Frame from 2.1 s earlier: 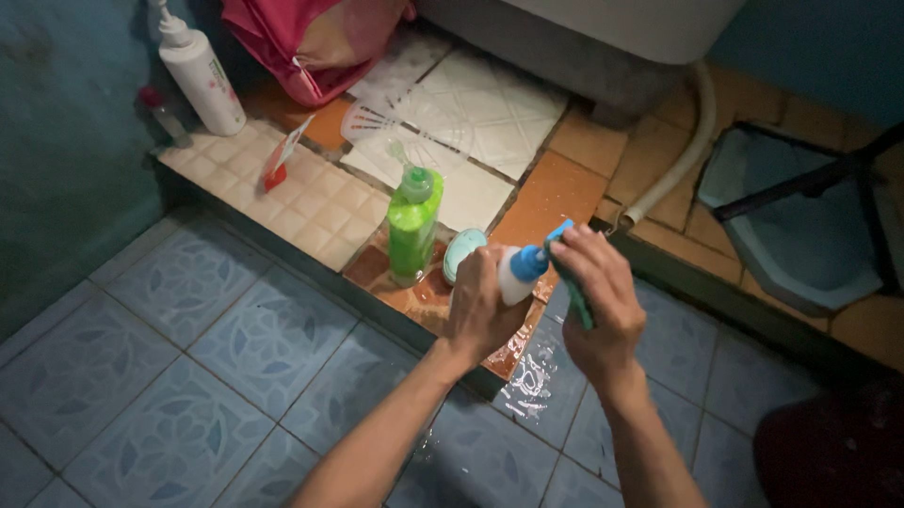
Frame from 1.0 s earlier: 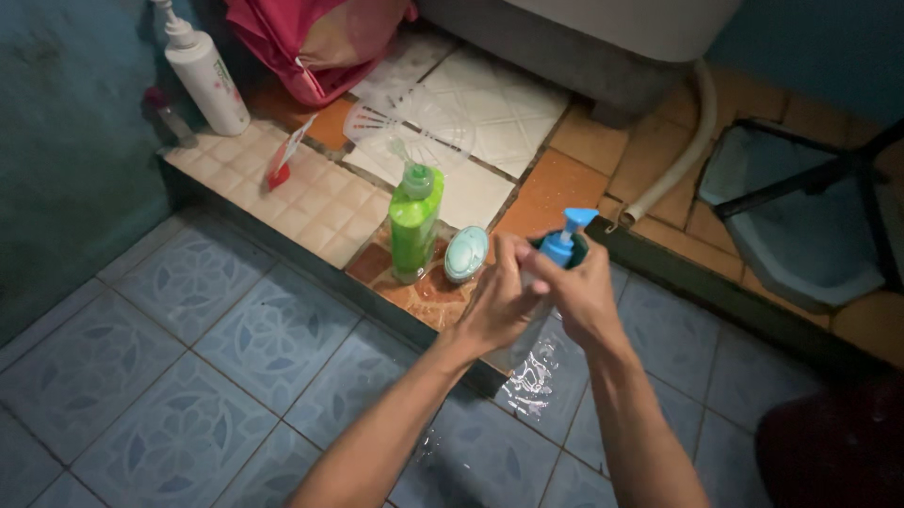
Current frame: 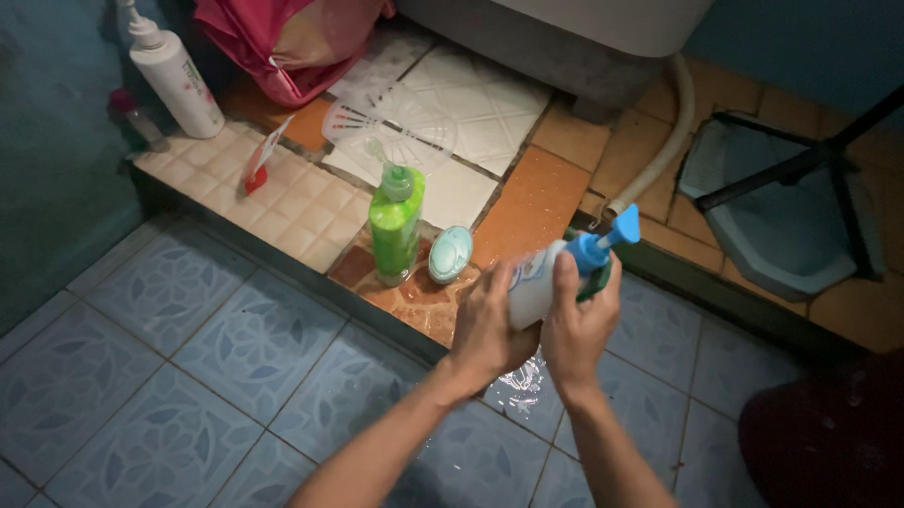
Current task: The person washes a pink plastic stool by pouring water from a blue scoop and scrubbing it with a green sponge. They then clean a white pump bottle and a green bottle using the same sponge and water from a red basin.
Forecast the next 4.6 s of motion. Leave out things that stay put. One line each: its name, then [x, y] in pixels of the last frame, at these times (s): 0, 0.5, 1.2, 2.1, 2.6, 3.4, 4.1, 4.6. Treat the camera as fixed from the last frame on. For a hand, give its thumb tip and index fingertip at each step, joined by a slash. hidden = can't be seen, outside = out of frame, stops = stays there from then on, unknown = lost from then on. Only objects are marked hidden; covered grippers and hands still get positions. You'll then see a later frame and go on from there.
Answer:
white baby wash bottle with blue pump: [540, 282] [527, 270] [526, 287] [535, 279] [522, 274] [539, 308] [541, 303] [532, 270]
green sponge: [596, 279] [577, 314] [614, 259] [601, 244] [552, 245] [611, 268] [618, 245] [578, 238]
left hand: [532, 314]/[518, 255] [526, 297]/[504, 234] [509, 342]/[538, 309] [517, 293]/[528, 275] [535, 304]/[520, 287] [519, 307]/[560, 331] [500, 275]/[584, 344] [565, 322]/[526, 245]
right hand: [567, 258]/[574, 245] [562, 286]/[581, 268] [579, 254]/[576, 245] [553, 241]/[575, 220] [530, 258]/[542, 214] [598, 251]/[585, 248] [596, 238]/[596, 226] [546, 238]/[560, 233]

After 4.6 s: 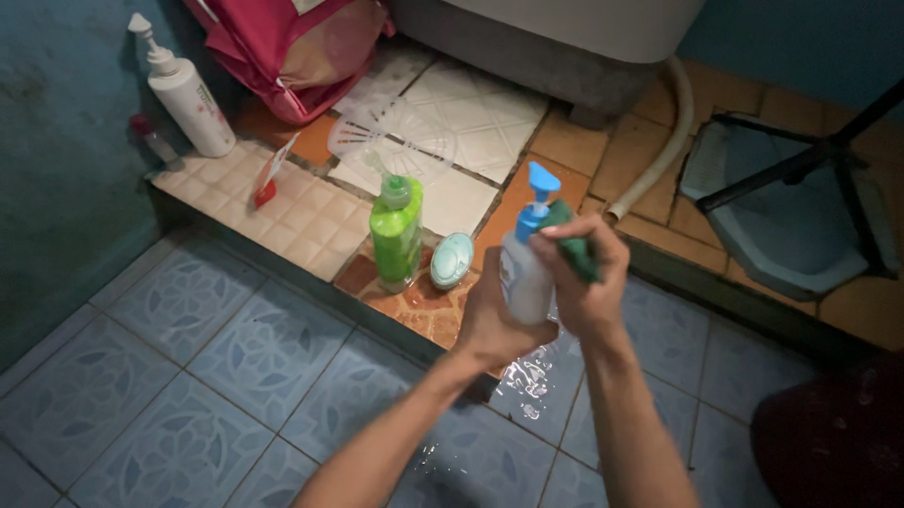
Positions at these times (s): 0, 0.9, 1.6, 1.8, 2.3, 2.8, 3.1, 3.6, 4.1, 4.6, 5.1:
white baby wash bottle with blue pump: [528, 275] [494, 255] [500, 227] [510, 218] [524, 227] [534, 226] [541, 243] [519, 279] [536, 277] [694, 268] outside
green sponge: [571, 243] [493, 311] [557, 262] [562, 267] [547, 270] [587, 253] [536, 278] [526, 242] [577, 259] [727, 317] outside
left hand: [562, 325]/[522, 251] [479, 242]/[528, 241] [464, 192]/[494, 194] [476, 180]/[505, 184] [492, 192]/[525, 206] [518, 192]/[531, 177] [521, 193]/[548, 198] [490, 209]/[564, 220] [541, 278]/[568, 215] [738, 278]/[695, 216] outside
right hand: [540, 244]/[553, 238] [482, 327]/[495, 266] [532, 283]/[574, 236] [536, 289]/[577, 241] [515, 289]/[528, 244] [562, 242]/[542, 226] [510, 289]/[524, 244] [524, 263]/[537, 201] [563, 274]/[573, 222] [721, 289]/[672, 294] outside

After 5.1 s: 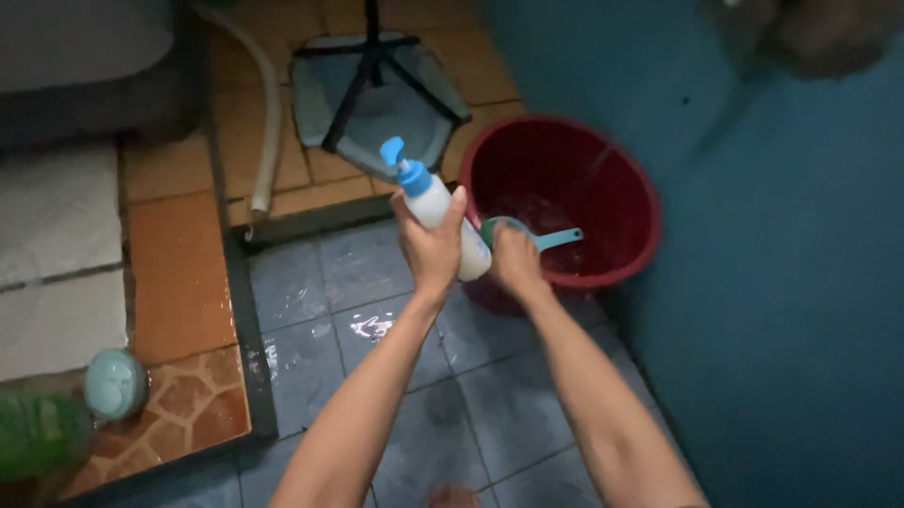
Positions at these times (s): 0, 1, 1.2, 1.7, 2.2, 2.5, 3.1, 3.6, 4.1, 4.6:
white baby wash bottle with blue pump: [445, 223] [583, 130] [590, 135] [617, 138] [616, 128] [609, 105] [628, 133] [612, 183] [612, 169] [605, 121]
green sponge: [489, 230] [638, 130] [662, 127] [749, 48] hidden hidden hidden [618, 120] [647, 113] [651, 130]
blue tap handle: hidden [744, 41] [744, 41] [746, 1] outside stops
left hand: [460, 191]/[420, 180] [607, 106]/[562, 121] [611, 109]/[575, 120] [611, 99]/[597, 125] [601, 84]/[610, 109] [583, 74]/[583, 93] [611, 88]/[618, 130] [581, 162]/[611, 192] [589, 148]/[593, 161] [600, 102]/[610, 133]
right hand: [489, 245]/[497, 235] [651, 118]/[634, 119] [657, 122]/[660, 115] [736, 45]/[752, 19] [624, 103]/[634, 90] [636, 103]/[617, 120] [612, 107]/[623, 110] [624, 82]/[637, 117] [614, 103]/[621, 105] [612, 131]/[625, 88]

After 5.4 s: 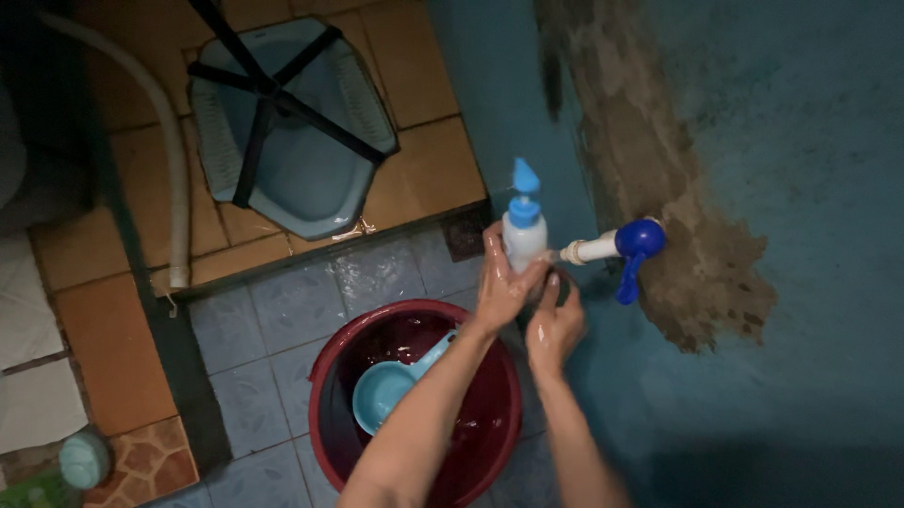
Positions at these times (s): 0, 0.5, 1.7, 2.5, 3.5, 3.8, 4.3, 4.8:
white baby wash bottle with blue pump: [524, 246] [524, 270] [502, 257] [531, 246] outside outside outside outside
green sponge: [557, 289] hidden [531, 241] [619, 320] outside outside outside outside
blue tap handle: [637, 250] [637, 250] [637, 250] [633, 260] outside stops
left hand: [545, 262]/[513, 225] [533, 300]/[526, 267] [513, 252]/[514, 238] [553, 247]/[522, 214] [250, 452]/[213, 412] outside outside outside
right hand: [551, 277]/[557, 271] [504, 248]/[517, 242] [513, 229]/[538, 225] [597, 314]/[633, 277] [219, 492]/[172, 490] outside outside outside

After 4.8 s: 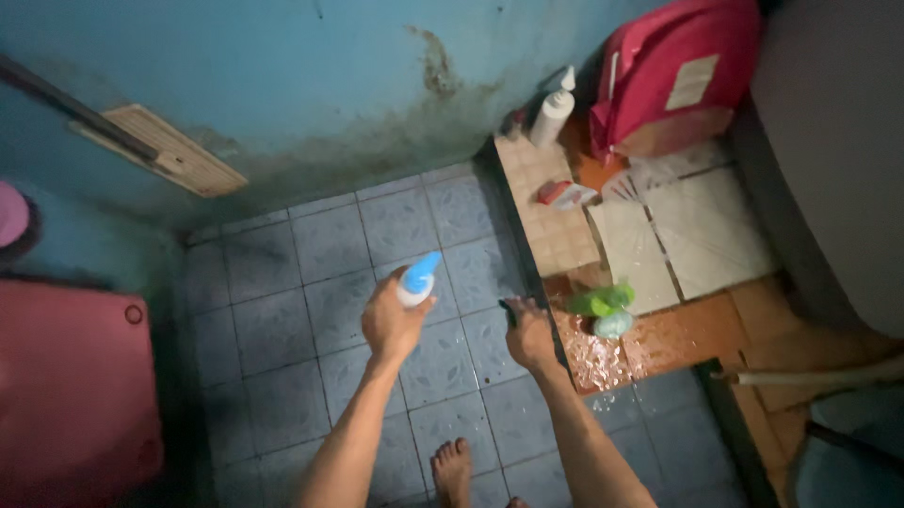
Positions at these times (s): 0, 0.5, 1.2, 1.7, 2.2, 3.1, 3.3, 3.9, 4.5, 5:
white baby wash bottle with blue pump: [414, 289] [489, 215] [702, 235] [697, 272] [816, 366] stops
green sponge: [510, 310] [516, 265] [684, 271] [672, 309] [654, 217] [691, 176] [817, 253] outside outside outside
white bottle with white pump: [552, 116] [552, 116] [552, 116] [552, 116] [552, 116] [611, 152] [697, 220] outside outside outside
left hand: [435, 297]/[411, 271] [498, 254]/[478, 230] [653, 250]/[651, 227] [668, 280]/[670, 269] [579, 167]/[566, 141] [635, 156]/[608, 111] [730, 235]/[717, 181] outside outside outside
right hand: [511, 314]/[510, 302] [515, 270]/[520, 231] [675, 252]/[699, 253] [666, 293]/[679, 295] [652, 203]/[668, 204] [696, 161]/[698, 158] [830, 245]/[828, 239] outside outside outside

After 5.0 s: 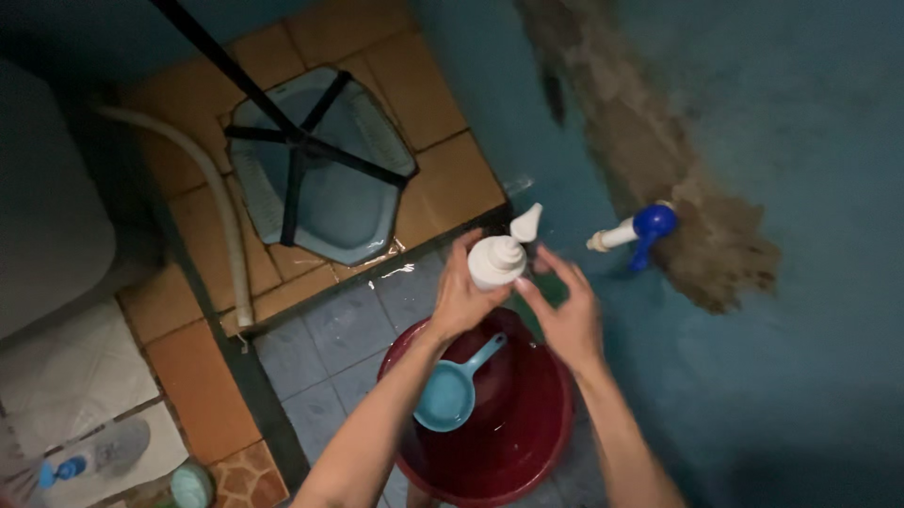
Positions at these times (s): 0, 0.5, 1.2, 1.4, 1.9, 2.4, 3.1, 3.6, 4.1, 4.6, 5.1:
green sponge: [541, 292] [525, 245] [536, 263] [527, 259] [558, 268] [568, 280] [538, 255] [569, 243] [579, 241] [576, 237] [572, 233]
white bottle with white pump: [494, 268] [472, 276] [506, 266] [507, 264] [526, 271] [518, 290] [518, 278] [528, 288] [530, 287] [541, 279] [543, 272]
left hand: [510, 285]/[480, 230] [511, 287]/[476, 227] [529, 268]/[504, 229] [529, 256]/[505, 223] [547, 268]/[525, 223] [535, 288]/[540, 240] [549, 265]/[498, 221] [553, 289]/[507, 227] [550, 294]/[515, 226] [554, 293]/[524, 217] [554, 287]/[534, 225]
right hand: [525, 284]/[545, 254] [499, 230]/[509, 238] [536, 263]/[528, 243] [530, 267]/[525, 245] [547, 263]/[543, 251] [560, 264]/[557, 260] [528, 261]/[535, 227] [556, 243]/[554, 219] [554, 236]/[557, 233] [530, 250]/[565, 227] [554, 236]/[553, 232]

